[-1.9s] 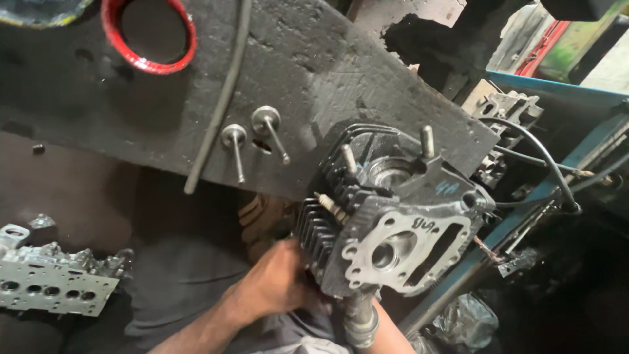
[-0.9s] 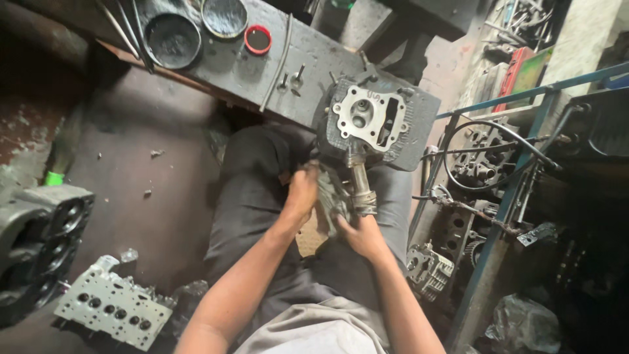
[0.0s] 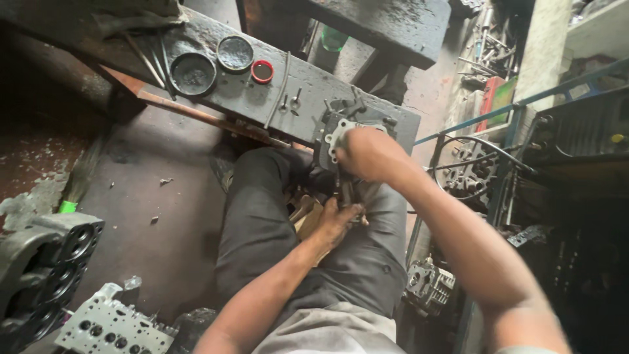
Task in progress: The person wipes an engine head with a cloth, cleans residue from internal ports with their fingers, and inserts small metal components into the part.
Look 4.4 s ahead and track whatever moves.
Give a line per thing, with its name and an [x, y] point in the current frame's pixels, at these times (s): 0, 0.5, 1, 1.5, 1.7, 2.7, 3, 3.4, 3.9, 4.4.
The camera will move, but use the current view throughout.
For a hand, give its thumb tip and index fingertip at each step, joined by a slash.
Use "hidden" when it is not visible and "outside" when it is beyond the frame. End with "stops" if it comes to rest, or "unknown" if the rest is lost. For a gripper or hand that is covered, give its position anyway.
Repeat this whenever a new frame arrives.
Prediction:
dirty grey-green cloth: [369, 136] [374, 164] [385, 94] [393, 104] stops
left hand: [360, 204]/[358, 198] [361, 208]/[362, 201] [363, 205]/[359, 197] [365, 201]/[363, 197] [365, 199]/[364, 198] [350, 186]/[356, 183] stops
right hand: [340, 151]/[355, 154] [373, 139]/[362, 150] [395, 76]/[400, 68] [285, 75]/[271, 65] [283, 76]/[270, 68] [327, 83]/[304, 56] [404, 137]/[382, 116] [378, 153]/[354, 148] [370, 151]/[355, 144] [364, 152]/[351, 143]

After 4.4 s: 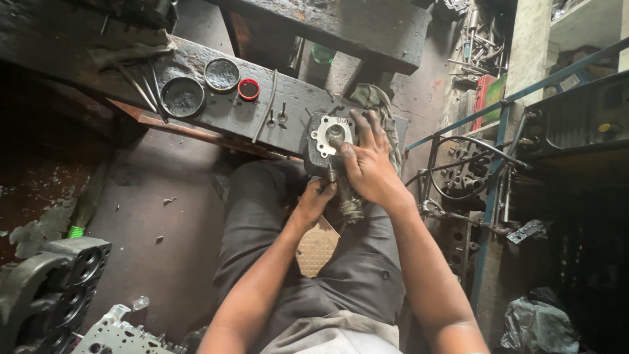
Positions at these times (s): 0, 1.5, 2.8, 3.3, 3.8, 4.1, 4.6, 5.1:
small finned engine head with intake pipe: [334, 138] [337, 147] [335, 135] [342, 139] [337, 142] [321, 155] stops
left hand: [336, 185]/[344, 185] [347, 194]/[358, 198] [349, 193]/[361, 204] [344, 196]/[348, 202] [332, 193]/[349, 196] [330, 190]/[349, 189] [329, 198]/[346, 199] [324, 199]/[343, 200]
right hand: [343, 149]/[331, 143] [280, 88]/[269, 84] [338, 150]/[331, 128] [348, 148]/[354, 119] [376, 179]/[380, 157] [373, 178]/[391, 162] [385, 177]/[395, 172] [380, 174]/[388, 173]

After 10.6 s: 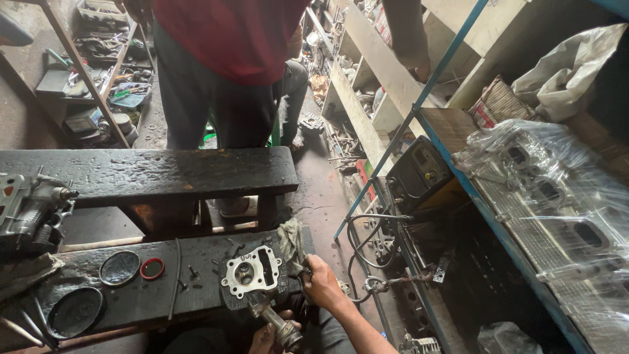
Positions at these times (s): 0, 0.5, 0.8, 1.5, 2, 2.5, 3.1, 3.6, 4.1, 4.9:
metal engine valve: [194, 273] [194, 273] [194, 273] [194, 273] [194, 273] [194, 273] [163, 238] [159, 251] [162, 256] [242, 256]
left hand: [268, 322]/[287, 314] [269, 322]/[288, 313] [270, 322]/[289, 313] [273, 318]/[292, 305] [278, 330]/[290, 301] [282, 327]/[293, 302] [288, 334]/[297, 311] [290, 330]/[300, 313] [285, 330]/[293, 308] [282, 331]/[296, 304]
right hand: [305, 272]/[306, 264] [306, 272]/[306, 265] [307, 273]/[302, 259] [305, 270]/[307, 253] [303, 265]/[295, 252] [192, 266]/[185, 249] [173, 245]/[177, 241] [158, 251]/[154, 235] [160, 259]/[159, 246] [244, 251]/[246, 236]

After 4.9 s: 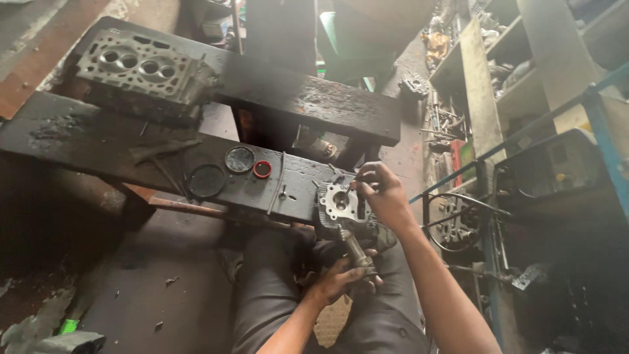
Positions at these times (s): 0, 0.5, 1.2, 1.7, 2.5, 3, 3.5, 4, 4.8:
metal engine valve: [350, 188] [343, 195] [348, 196] [350, 197] [345, 205] hidden hidden hidden hidden
metal engine valve: [283, 194] [283, 194] [283, 194] [283, 194] [283, 194] [283, 194] [283, 194] [276, 183] [264, 167]
left hand: [362, 269]/[375, 252] [360, 269]/[371, 253] [362, 269]/[374, 253] [364, 271]/[373, 254] [359, 276]/[373, 258] [359, 276]/[372, 258] [362, 273]/[373, 256] [362, 271]/[369, 259] [362, 273]/[373, 268]
right hand: [354, 183]/[360, 171] [348, 199]/[350, 186] [347, 197]/[353, 185] [348, 199]/[352, 190] [351, 208]/[349, 198] [348, 210]/[346, 195] [336, 203]/[328, 191] [279, 189]/[284, 180] [263, 169]/[261, 157]

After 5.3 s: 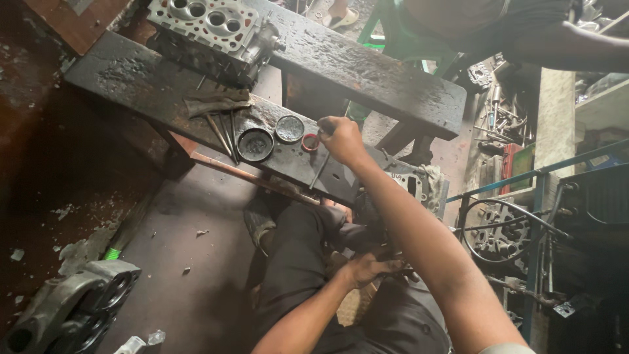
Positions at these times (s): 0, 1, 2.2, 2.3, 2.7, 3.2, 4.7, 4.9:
small finned engine head with intake pipe: [396, 193] [392, 194] [396, 191] [396, 194] [389, 199] [397, 205] outside outside
metal engine valve: [320, 132] [406, 185] hidden hidden hidden hidden hidden hidden
left hand: [399, 265]/[413, 254] [400, 267]/[415, 259] [400, 266]/[412, 259] [398, 266]/[408, 256] [373, 251]/[384, 256] [370, 255]/[385, 261] [357, 255]/[350, 257] [357, 261]/[348, 262]
right hand: [321, 132]/[320, 120] [408, 188]/[410, 177] [409, 210]/[419, 190] [426, 227]/[435, 210] [393, 276]/[390, 273] [388, 272]/[404, 259] outside outside

